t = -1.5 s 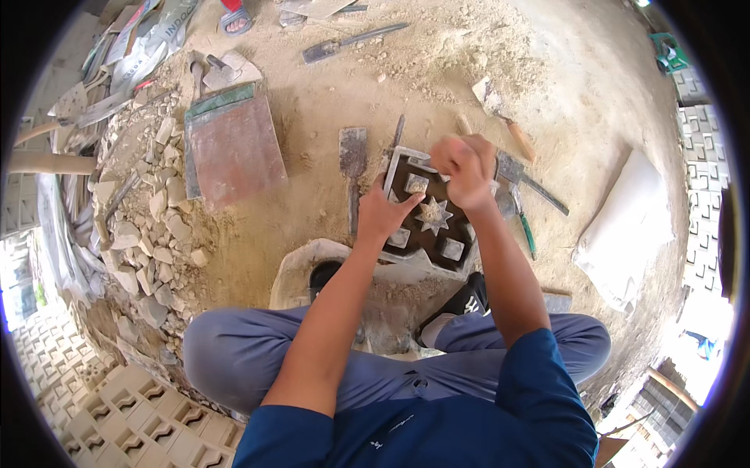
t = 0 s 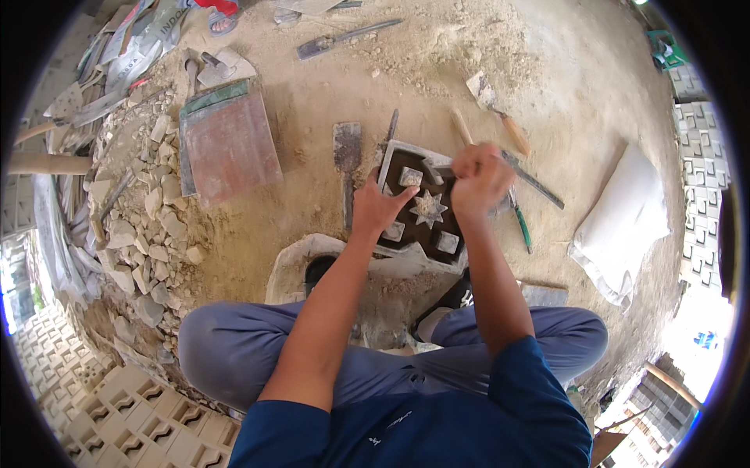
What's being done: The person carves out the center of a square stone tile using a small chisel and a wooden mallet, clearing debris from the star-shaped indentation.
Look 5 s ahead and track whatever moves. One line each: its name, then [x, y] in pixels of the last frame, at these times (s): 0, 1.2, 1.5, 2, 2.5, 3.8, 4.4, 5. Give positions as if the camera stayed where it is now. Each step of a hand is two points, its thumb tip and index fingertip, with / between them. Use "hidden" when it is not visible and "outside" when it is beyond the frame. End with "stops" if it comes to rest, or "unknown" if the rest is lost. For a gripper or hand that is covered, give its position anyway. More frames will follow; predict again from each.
metal tamping tool with block head: [451, 171] [448, 186] [464, 182] [444, 177] [447, 178] [471, 176] [457, 178] [450, 169]
left hand: [415, 195]/[387, 177] [399, 181]/[377, 176] [404, 178]/[379, 171] [401, 176]/[375, 167] [400, 181]/[375, 172] stops
right hand: [486, 147]/[469, 176] [461, 149]/[449, 181] [471, 150]/[462, 178] [454, 133]/[448, 166] [471, 133]/[456, 175] [471, 145]/[463, 183] [464, 146]/[456, 177] [433, 139]/[441, 173]

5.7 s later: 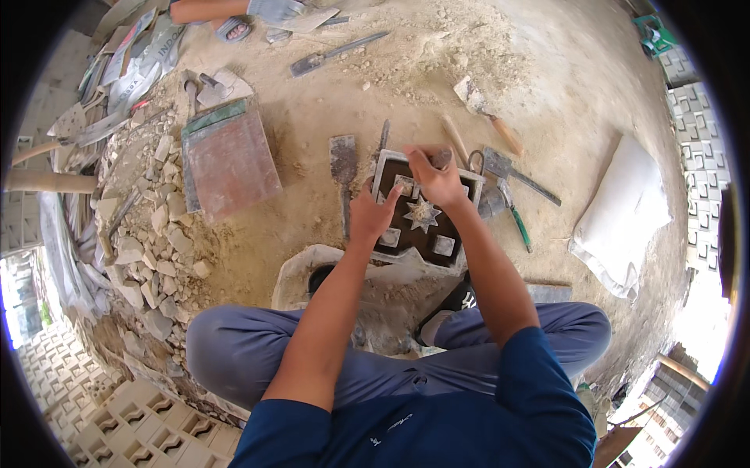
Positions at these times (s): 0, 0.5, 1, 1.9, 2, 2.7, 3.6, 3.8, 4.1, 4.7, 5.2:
metal tamping tool with block head: [431, 167] [448, 177] [450, 178] [443, 167] [447, 171] [480, 184] [415, 153] stops
right hand: [407, 145]/[417, 172] [427, 150]/[431, 179] [427, 155]/[431, 179] [423, 155]/[433, 183] [437, 153]/[442, 183] [554, 197]/[486, 193] [436, 128]/[424, 159] [428, 139]/[419, 167] [432, 137]/[419, 166] [425, 125]/[423, 155] [427, 114]/[420, 148]

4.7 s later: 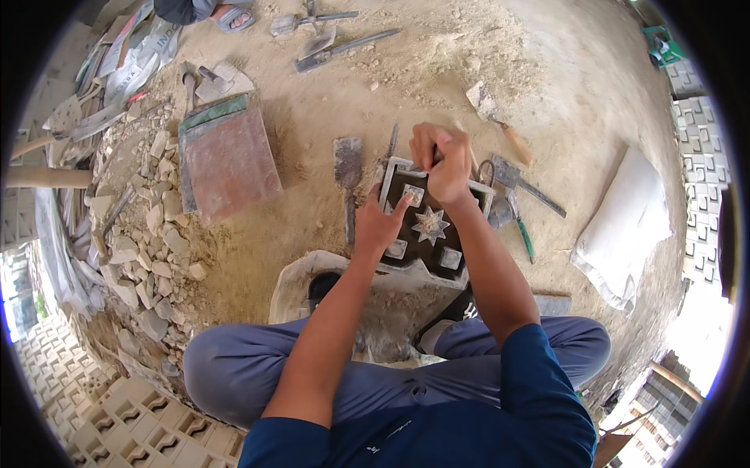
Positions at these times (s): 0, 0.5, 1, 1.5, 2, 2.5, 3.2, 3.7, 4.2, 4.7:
metal tamping tool with block head: [429, 164] [430, 163] [424, 164] [428, 160] [453, 173] [456, 231] [396, 227] [410, 215] [421, 214] [425, 214]
left hand: [407, 198]/[380, 188] [409, 197]/[380, 186] [406, 199]/[378, 187] [406, 200]/[379, 186] [366, 184]/[375, 192] [364, 195]/[372, 192] [365, 197]/[370, 204] [366, 196]/[374, 205] [370, 192]/[378, 194] [371, 193]/[380, 190]
right hand: [443, 137]/[437, 168] [446, 124]/[434, 160] [449, 125]/[428, 166] [419, 133]/[416, 161] [496, 129]/[476, 174] [534, 216]/[492, 246] [402, 205]/[402, 227] [439, 224]/[411, 222] [444, 221]/[423, 222] [456, 226]/[420, 221]

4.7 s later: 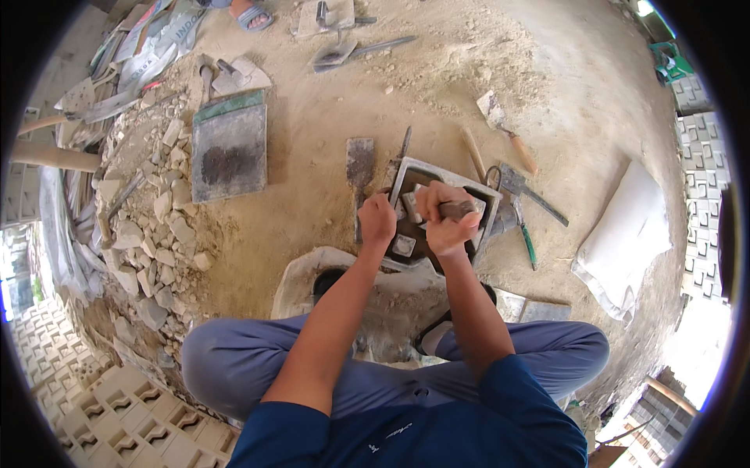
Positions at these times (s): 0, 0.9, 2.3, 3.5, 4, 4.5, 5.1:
metal tamping tool with block head: [438, 209] [429, 202] [461, 213] [422, 216] [430, 214] [431, 213] [438, 216]
left hand: [382, 193]/[390, 190] [377, 195]/[385, 190] [378, 194]/[383, 200] [378, 197]/[387, 198] [382, 194]/[387, 203] [382, 193]/[386, 196] [378, 193]/[379, 206]
right hand: [468, 219]/[432, 218] [465, 205]/[430, 211] [530, 233]/[469, 214] [462, 242]/[440, 244] [465, 218]/[443, 230] [462, 212]/[440, 225] [480, 217]/[448, 234]

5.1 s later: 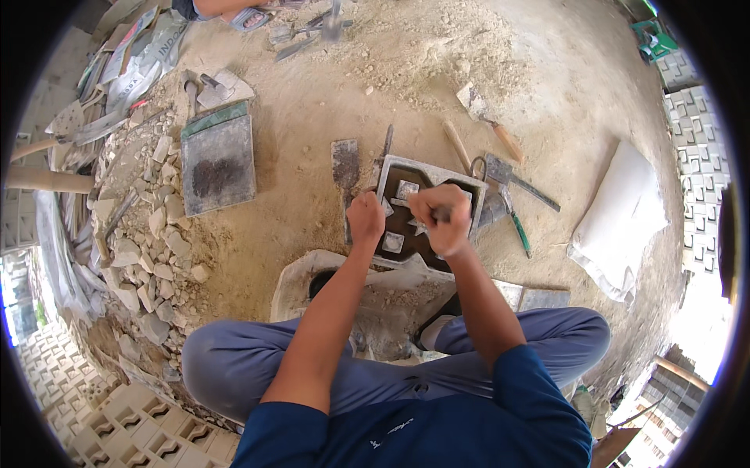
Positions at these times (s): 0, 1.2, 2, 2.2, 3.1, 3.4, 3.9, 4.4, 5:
metal tamping tool with block head: [424, 209] [420, 215] [440, 208] [427, 220] [456, 189] [428, 185] [428, 170] [397, 174] [407, 158]
right hand: [465, 207]/[437, 227] [408, 200]/[425, 221] [427, 189]/[442, 212] [413, 208]/[437, 223] [536, 201]/[475, 195] [496, 192]/[442, 185] [463, 161]/[423, 165] [393, 165]/[394, 175] [406, 150]/[401, 161]

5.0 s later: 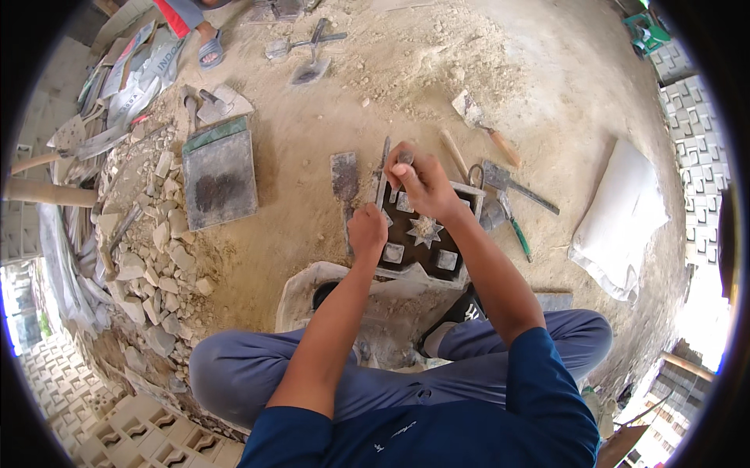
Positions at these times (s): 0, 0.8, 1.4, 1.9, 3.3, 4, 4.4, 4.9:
metal tamping tool with block head: [401, 170] [405, 181] [420, 183] [413, 173] [413, 200] [417, 213] [412, 205] [423, 212]
left hand: [372, 211]/[370, 212] [362, 208]/[370, 206] [359, 206]/[375, 207] [365, 211]/[368, 208] [360, 203]/[371, 209] [368, 204]/[369, 204] [382, 208]/[379, 195] [384, 208]/[376, 199]
right hand: [400, 162]/[396, 173] [406, 181]/[405, 182] [415, 190]/[415, 180] [411, 180]/[405, 174] [405, 202]/[407, 192] [413, 217]/[419, 206] [404, 209]/[411, 202] [419, 210]/[417, 206]

